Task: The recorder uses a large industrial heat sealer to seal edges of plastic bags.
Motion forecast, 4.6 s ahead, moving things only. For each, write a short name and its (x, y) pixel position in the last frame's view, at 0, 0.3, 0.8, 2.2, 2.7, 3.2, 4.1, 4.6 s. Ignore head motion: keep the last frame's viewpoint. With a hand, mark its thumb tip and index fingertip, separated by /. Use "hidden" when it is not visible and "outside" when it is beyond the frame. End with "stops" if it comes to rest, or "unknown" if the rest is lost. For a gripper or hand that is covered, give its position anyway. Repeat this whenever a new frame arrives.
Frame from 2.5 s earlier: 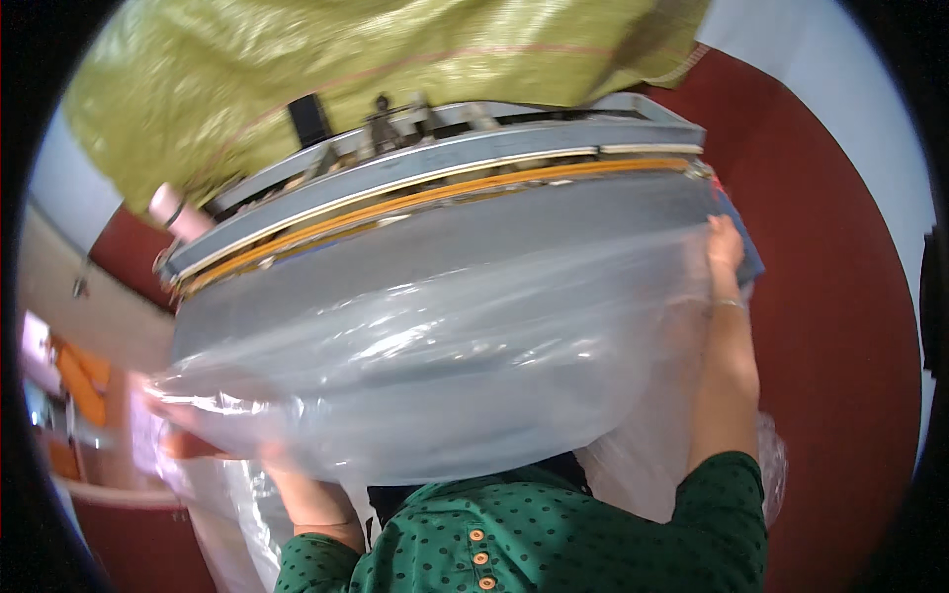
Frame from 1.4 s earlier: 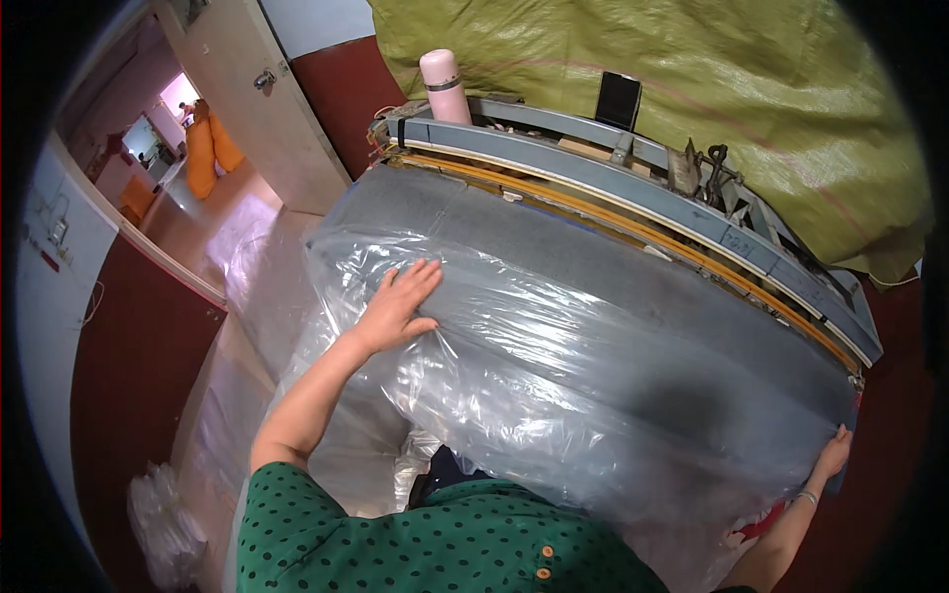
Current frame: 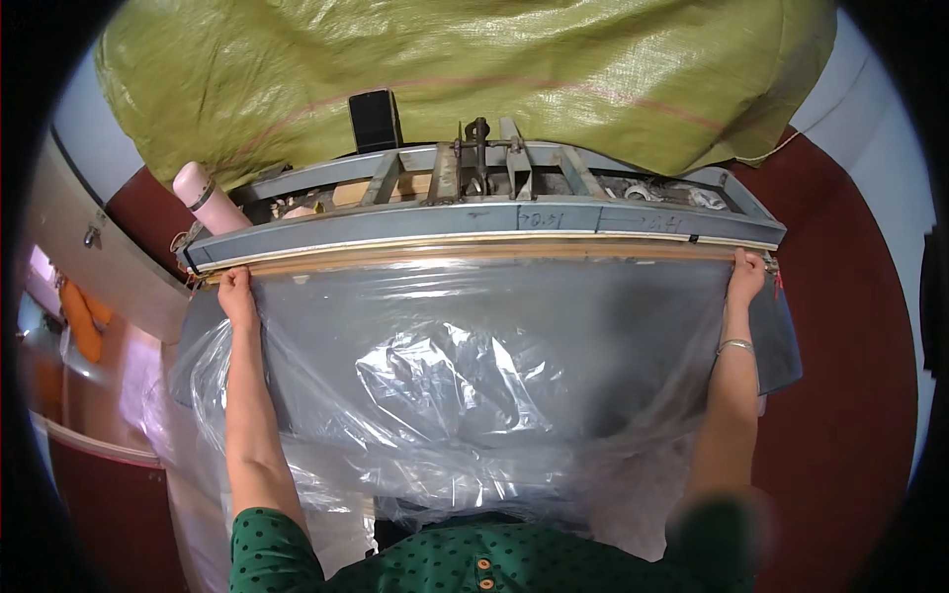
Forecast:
large clear plastic bag: (474, 385) (466, 385) (401, 398) (511, 445) (525, 453) (430, 475) (427, 437) (440, 446)
left hand: (242, 268)/(244, 274) (226, 274)/(227, 276) (202, 328)/(200, 325) (227, 312)/(217, 304) (471, 541)/(481, 522) (134, 416)/(135, 408) (300, 411)/(281, 372) (294, 364)/(283, 359)
right hand: (741, 248)/(739, 255) (755, 256)/(752, 257) (409, 261)/(413, 237) (794, 336)/(794, 339) (789, 332)/(790, 334) (790, 329)/(790, 329) (789, 324)/(790, 327) (823, 342)/(820, 336)

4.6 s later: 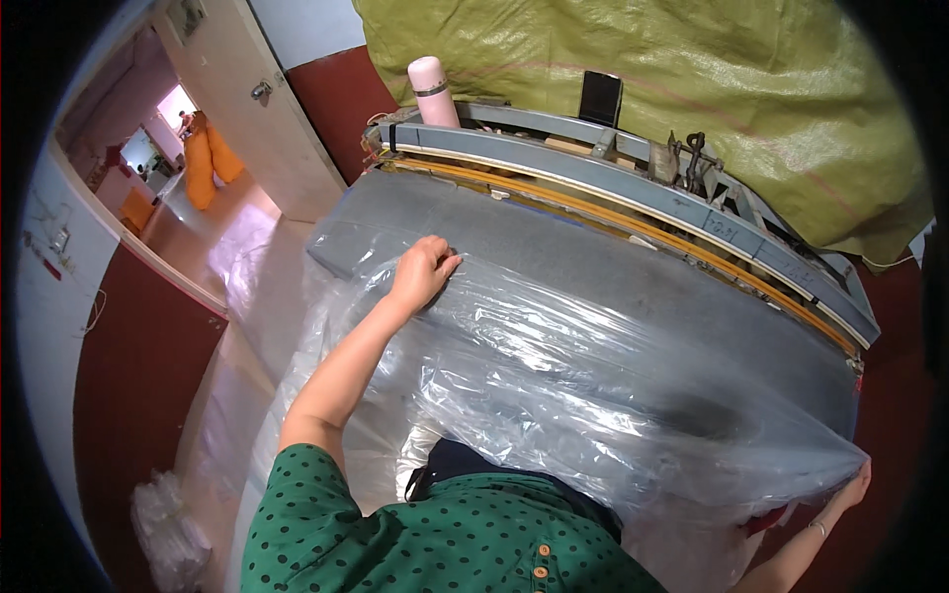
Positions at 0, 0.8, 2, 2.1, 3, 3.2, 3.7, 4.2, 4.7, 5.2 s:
large clear plastic bag: (549, 393) (610, 353) (537, 333) (534, 337) (596, 379) (581, 366) (580, 368) (596, 359) (613, 344) (613, 345)
left hand: (460, 261)/(450, 253) (393, 177)/(394, 182) (371, 192)/(367, 188) (374, 210)/(367, 204) (517, 332)/(523, 286) (471, 297)/(460, 250) (475, 236)/(459, 242) (463, 187)/(462, 193) (461, 173)/(455, 178) (450, 185)/(441, 199)
right hand: (867, 460)/(867, 456) (842, 349)/(843, 356) (541, 219)/(557, 198) (540, 245)/(550, 247) (803, 377)/(804, 383) (805, 378)/(806, 386) (821, 397)/(819, 402) (823, 353)/(822, 353) (813, 321)/(815, 327) (809, 334)/(811, 338)

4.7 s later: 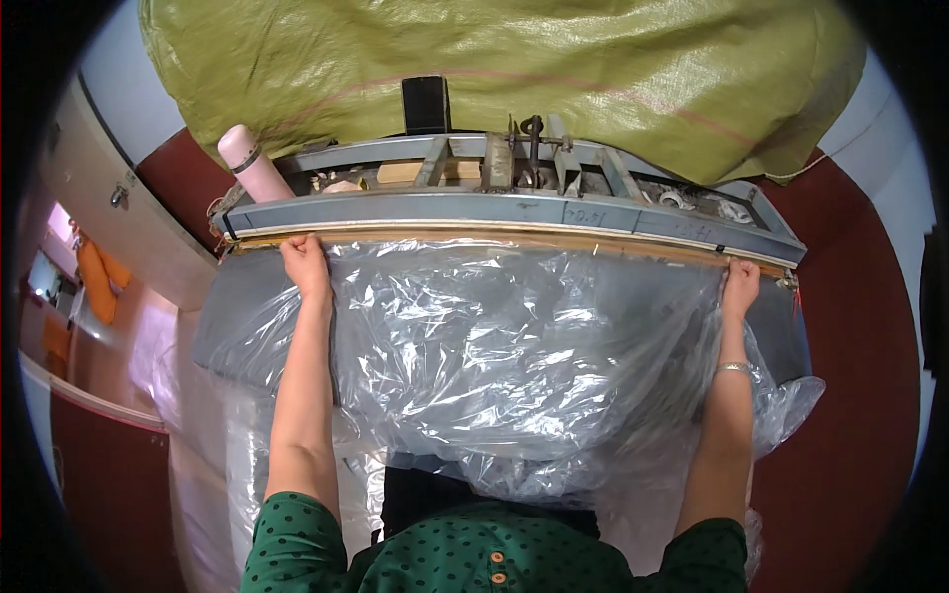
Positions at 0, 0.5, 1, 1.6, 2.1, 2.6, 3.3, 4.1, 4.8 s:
large clear plastic bag: (512, 363) (510, 366) (529, 418) (461, 438) (489, 385) (425, 455) (462, 401) (498, 390) (526, 366)
left hand: (309, 233)/(306, 239) (300, 252)/(299, 266) (469, 297)/(471, 299) (457, 322)/(444, 316) (462, 574)/(483, 577) (156, 387)/(160, 365) (353, 342)/(343, 299) (350, 264)/(342, 259) (294, 231)/(292, 238)
right hand: (733, 260)/(736, 265) (732, 277)/(736, 280) (747, 298)/(755, 286) (481, 312)/(473, 318) (713, 275)/(708, 270) (793, 339)/(795, 348) (794, 337)/(795, 345) (826, 357)/(821, 357) (766, 268)/(765, 273)

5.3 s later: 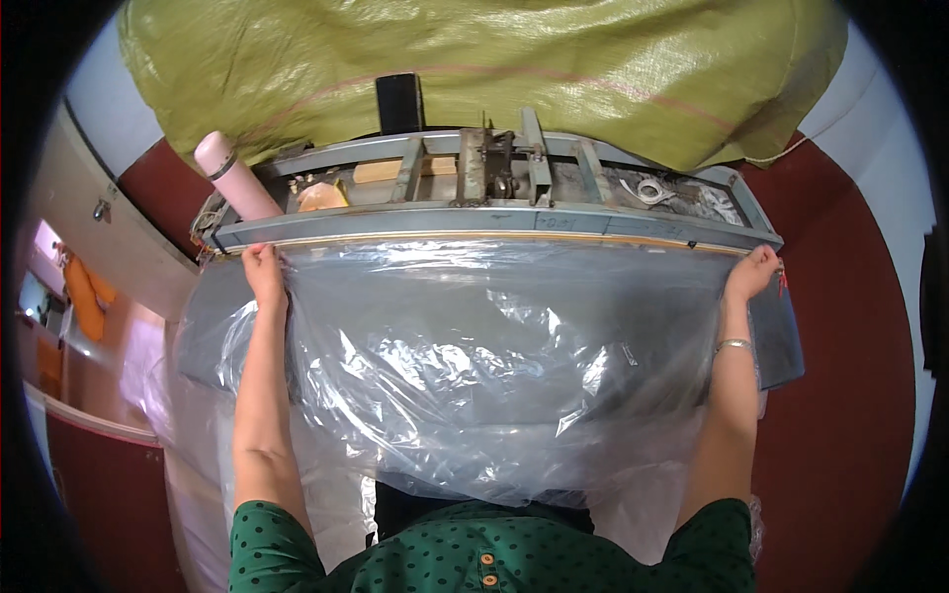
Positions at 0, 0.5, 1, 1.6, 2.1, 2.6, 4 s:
large clear plastic bag: (489, 371) (427, 385) (508, 376) (460, 399) (491, 390) (484, 404) (520, 421)
left hand: (260, 248)/(259, 249) (216, 304)/(211, 302) (330, 439)/(334, 436) (191, 303)/(193, 302) (365, 433)/(370, 389) (306, 314)/(301, 298) (438, 284)/(426, 283)
right hand: (754, 242)/(756, 243) (494, 270)/(502, 270) (737, 326)/(740, 334) (738, 330)/(741, 337) (763, 377)/(766, 385) (763, 382)/(765, 390) (761, 464)/(757, 471)

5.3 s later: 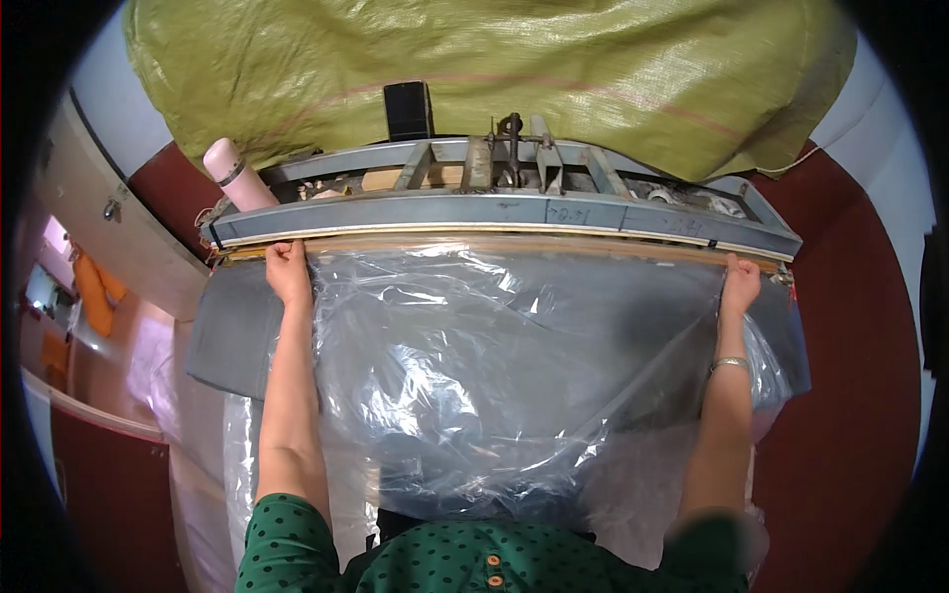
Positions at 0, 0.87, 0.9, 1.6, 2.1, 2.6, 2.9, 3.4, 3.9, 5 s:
large clear plastic bag: (504, 378) (489, 410) (483, 416) (480, 443) (427, 384) (456, 392) (539, 411) (555, 423) (566, 434) (468, 427)
left hand: (296, 240)/(295, 250) (344, 317)/(338, 316) (354, 327)/(347, 324) (388, 496)/(395, 482) (192, 320)/(179, 318) (253, 290)/(234, 269) (328, 289)/(342, 284) (639, 508)/(657, 477) (622, 455)/(626, 435) (352, 422)/(336, 367)
right hand: (734, 255)/(738, 263) (785, 317)/(791, 312) (777, 304)/(784, 294) (632, 185)/(617, 172) (772, 297)/(767, 295) (785, 334)/(788, 328) (784, 321)/(785, 333) (779, 318)/(778, 330) (780, 318)/(779, 329) (783, 317)/(784, 324)

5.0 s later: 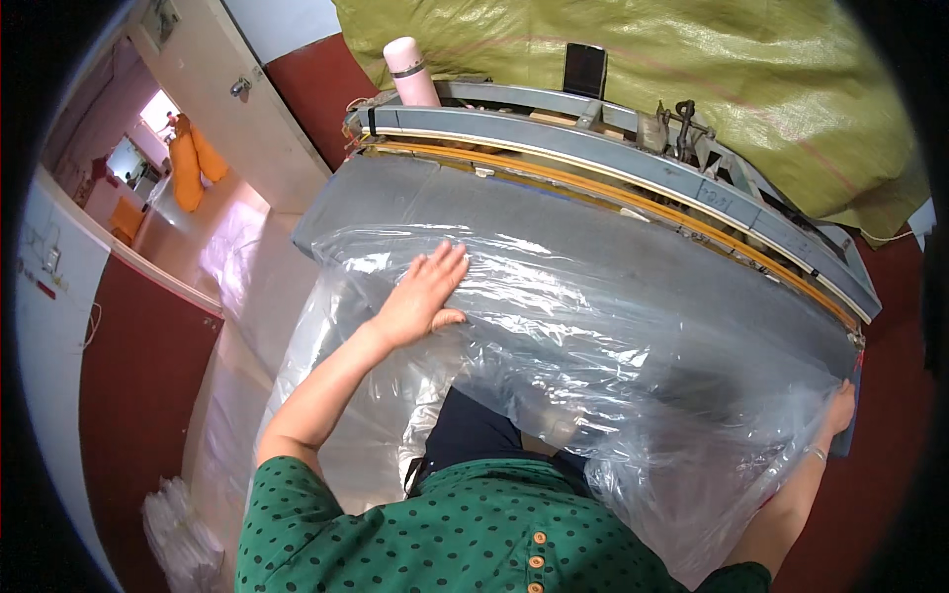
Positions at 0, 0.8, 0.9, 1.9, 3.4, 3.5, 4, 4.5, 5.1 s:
large clear plastic bag: (564, 371) (577, 363) (584, 365) (621, 320) (607, 351) (604, 349) (574, 334) (572, 327) (571, 368)
left hand: (465, 326)/(470, 269) (472, 246)/(463, 241) (485, 240)/(477, 234) (437, 147)/(429, 159) (407, 217)/(381, 179) (389, 209)/(366, 181) (347, 184)/(348, 183) (342, 183)/(354, 193) (345, 283)/(342, 293)
right hand: (847, 380)/(845, 389) (858, 397)/(851, 394) (867, 415)/(861, 408) (836, 313)/(835, 320) (826, 364)/(826, 374) (826, 366)/(827, 375) (827, 365)/(827, 374) (833, 373)/(832, 385) (832, 376)/(832, 387)

